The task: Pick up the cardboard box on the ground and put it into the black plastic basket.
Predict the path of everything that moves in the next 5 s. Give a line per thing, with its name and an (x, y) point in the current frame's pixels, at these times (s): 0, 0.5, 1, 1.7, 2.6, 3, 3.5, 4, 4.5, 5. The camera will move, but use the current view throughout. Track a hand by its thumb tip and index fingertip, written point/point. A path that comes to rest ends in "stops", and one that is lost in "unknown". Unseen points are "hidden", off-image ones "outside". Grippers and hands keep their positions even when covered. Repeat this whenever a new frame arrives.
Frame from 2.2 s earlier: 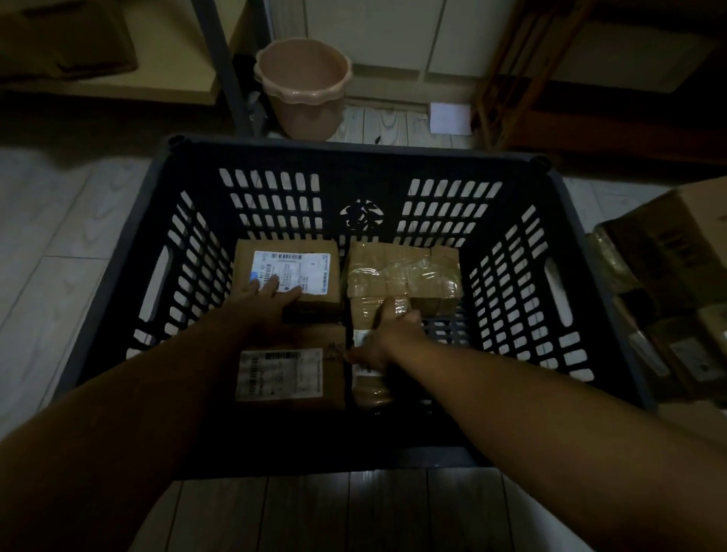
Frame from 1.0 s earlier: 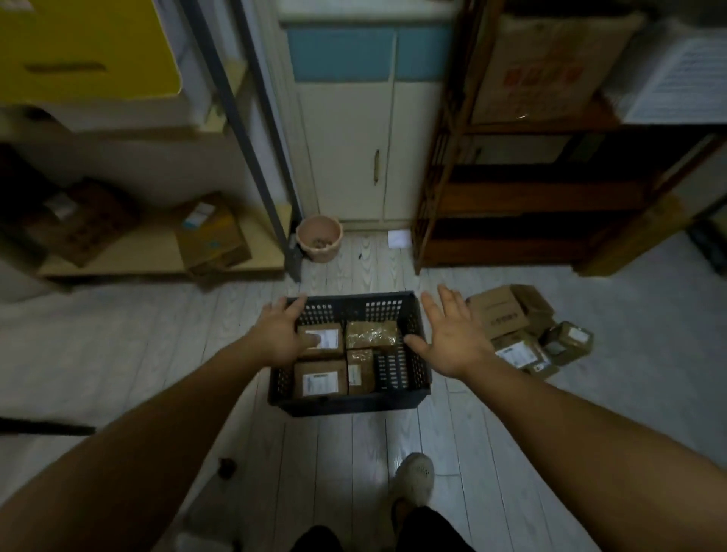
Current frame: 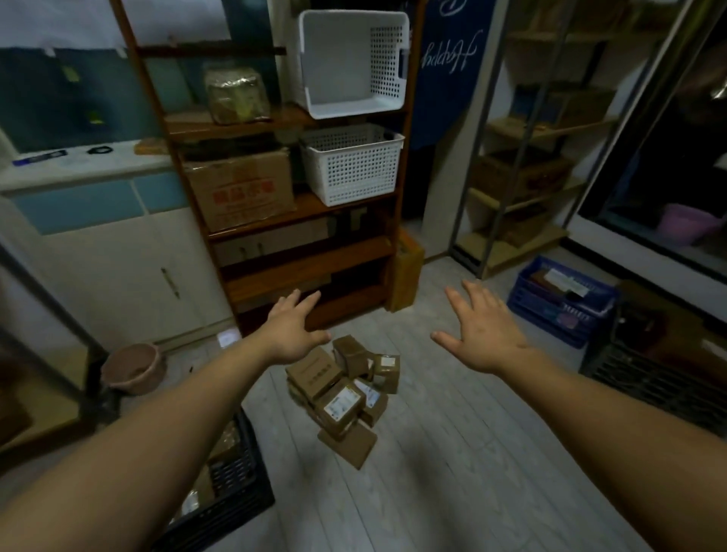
long taped cardboard box with white label: (386, 372) (386, 372) (386, 372) (386, 372) (378, 344) (375, 316) (378, 239) (314, 250) (160, 320) (104, 314)
left hand: (331, 331)/(316, 287) (307, 314)/(288, 296) (323, 314)/(300, 303) (392, 358)/(374, 349) (378, 343)/(370, 338) (381, 321)/(369, 314) (381, 241)/(368, 231) (324, 258)/(280, 248) (160, 336)/(112, 323) (83, 322)/(71, 327)
right hand: (430, 327)/(448, 278) (386, 300)/(397, 272) (387, 288)/(385, 268) (403, 345)/(397, 328) (384, 327)/(382, 319) (386, 315)/(381, 310) (393, 237)/(387, 220) (340, 273)/(320, 224) (188, 376)/(168, 313) (106, 357)/(103, 316)

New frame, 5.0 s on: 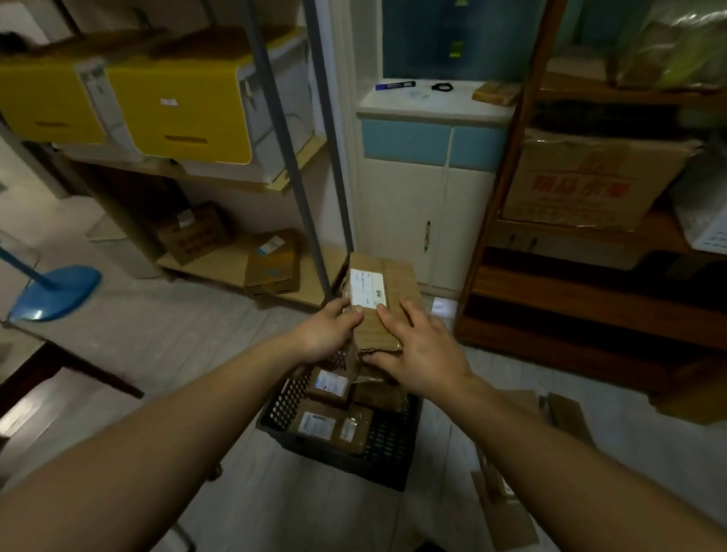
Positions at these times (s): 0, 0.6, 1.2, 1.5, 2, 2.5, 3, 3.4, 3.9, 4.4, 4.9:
long taped cardboard box with white label: (383, 302) (341, 324) (372, 419) (377, 429) (383, 432) stops
left hand: (365, 305)/(353, 294) (324, 333)/(336, 300) (362, 412)/(370, 400) (356, 430)/(367, 400) (351, 434)/(365, 402) (352, 432)/(365, 402) (343, 385)/(345, 360) (317, 347)/(319, 306) (306, 354)/(320, 284) (532, 457)/(532, 313) outside/(707, 311)
right hand: (365, 352)/(381, 299) (309, 354)/(335, 324) (358, 429)/(371, 410) (368, 438)/(378, 418) (379, 459)/(379, 421) (374, 451)/(378, 428) (364, 399)/(378, 370) (366, 357)/(382, 318) (362, 407)/(412, 362) outside/(726, 448) outside

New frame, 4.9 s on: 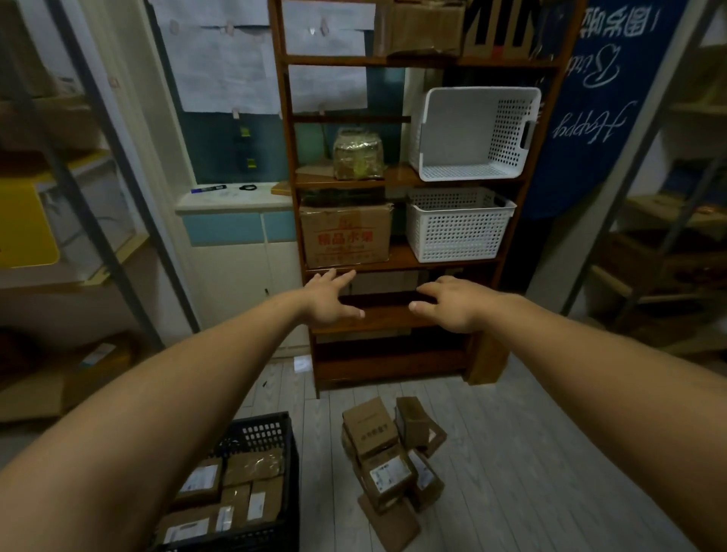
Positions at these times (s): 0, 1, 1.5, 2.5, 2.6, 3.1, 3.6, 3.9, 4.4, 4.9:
square cardboard box with printed Chinese characters: (369, 427) (369, 427) (370, 424) (377, 321) (381, 312) (423, 275) (366, 263) (249, 281) (208, 316) (178, 327)
left hand: (365, 310)/(352, 267) (403, 398)/(381, 382) (369, 430)/(346, 428) (366, 332)/(350, 325) (368, 323)/(351, 316) (401, 305)/(382, 284) (315, 248)/(304, 253) (197, 279)/(173, 263) (147, 302)/(158, 307) (143, 345)/(141, 330)
right hand: (407, 301)/(418, 283) (430, 388)/(429, 374) (389, 429)/(392, 413) (402, 328)/(403, 313) (408, 319)/(407, 303) (458, 306)/(460, 254) (415, 231)/(414, 259) (281, 285)/(309, 243) (235, 292)/(255, 298) (203, 325)/(213, 321)

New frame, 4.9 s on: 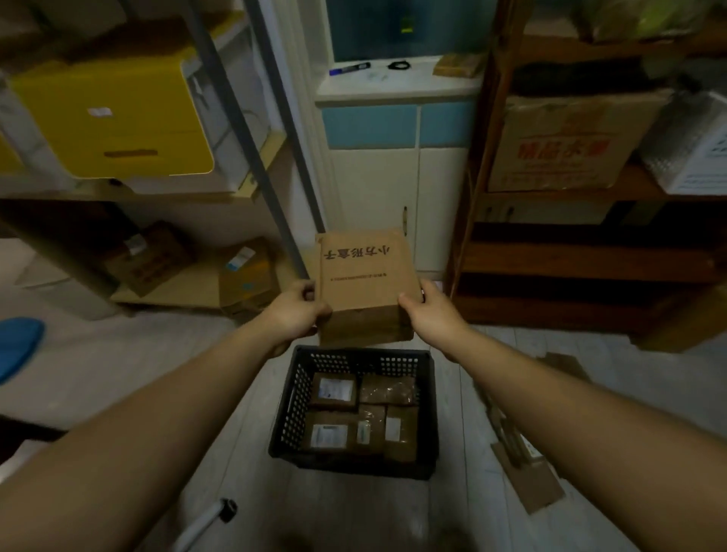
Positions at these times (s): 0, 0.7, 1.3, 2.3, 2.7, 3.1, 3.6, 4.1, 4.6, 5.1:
square cardboard box with printed Chinese characters: (365, 285) (319, 371) (328, 418) (323, 425) stops
cardboard box with barcode label and blue scribble: (565, 368) (565, 368) (565, 368) (565, 368) (565, 368) (565, 368) (565, 368) (565, 368) (565, 368) (569, 385)
left hand: (330, 308)/(321, 282) (301, 387)/(299, 367) (324, 418)/(322, 398) (306, 420)/(308, 403) (291, 393)/(304, 366) (469, 419)/(471, 351) (653, 466)/(626, 378) (636, 331)/(600, 293) (656, 346)/(608, 320) (602, 380)/(572, 364)
right hand: (400, 289)/(405, 279) (331, 387)/(336, 359) (331, 436)/(340, 403) (341, 422)/(346, 417) (366, 421)/(389, 403) (603, 521)/(644, 478) outside outside outside (611, 380)/(610, 376)

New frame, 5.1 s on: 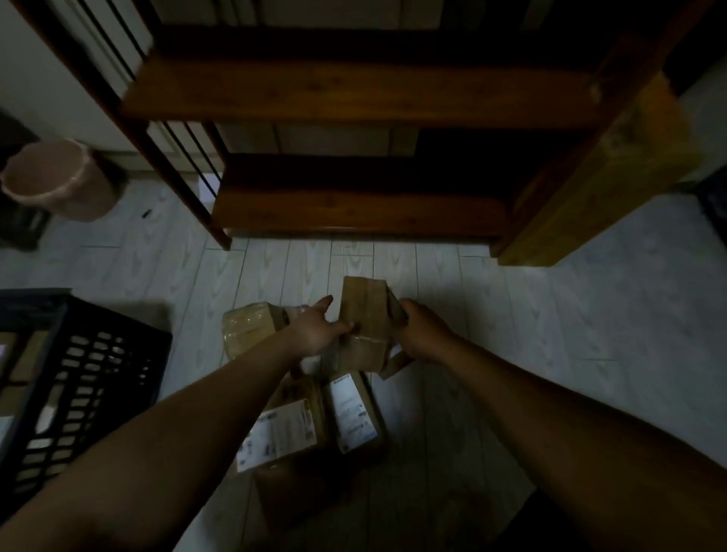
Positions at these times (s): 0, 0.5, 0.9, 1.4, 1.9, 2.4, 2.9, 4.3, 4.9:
cardboard box with barcode label and blue scribble: (366, 322) (361, 311) (343, 244) hidden hidden hidden hidden outside outside
left hand: (355, 322)/(328, 293) (354, 323)/(349, 319) (299, 246)/(285, 225) unknown
right hand: (379, 319)/(381, 311) (373, 327)/(370, 329) (371, 239)/(366, 230) unknown

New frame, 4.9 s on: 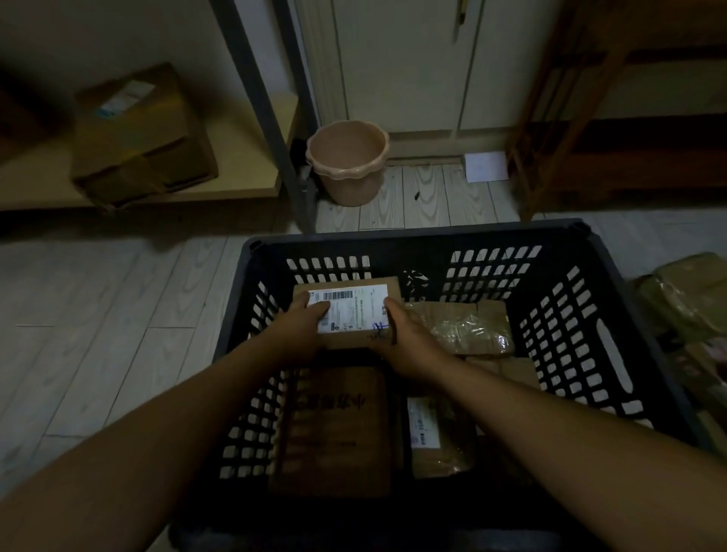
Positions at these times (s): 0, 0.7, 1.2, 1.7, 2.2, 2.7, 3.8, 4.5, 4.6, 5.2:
cardboard box with barcode label and blue scribble: (348, 313) (327, 321) (327, 318) (330, 322) (325, 314) stops
left hand: (327, 337)/(324, 294) (333, 355)/(330, 296) (330, 352)/(323, 290) (329, 356)/(329, 290) (356, 351)/(353, 289) (339, 341)/(327, 282) unknown
right hand: (368, 340)/(382, 293) (348, 367)/(354, 310) (359, 425)/(332, 357) (376, 377)/(367, 314) (434, 372)/(441, 318) (462, 363)/(476, 317) unknown

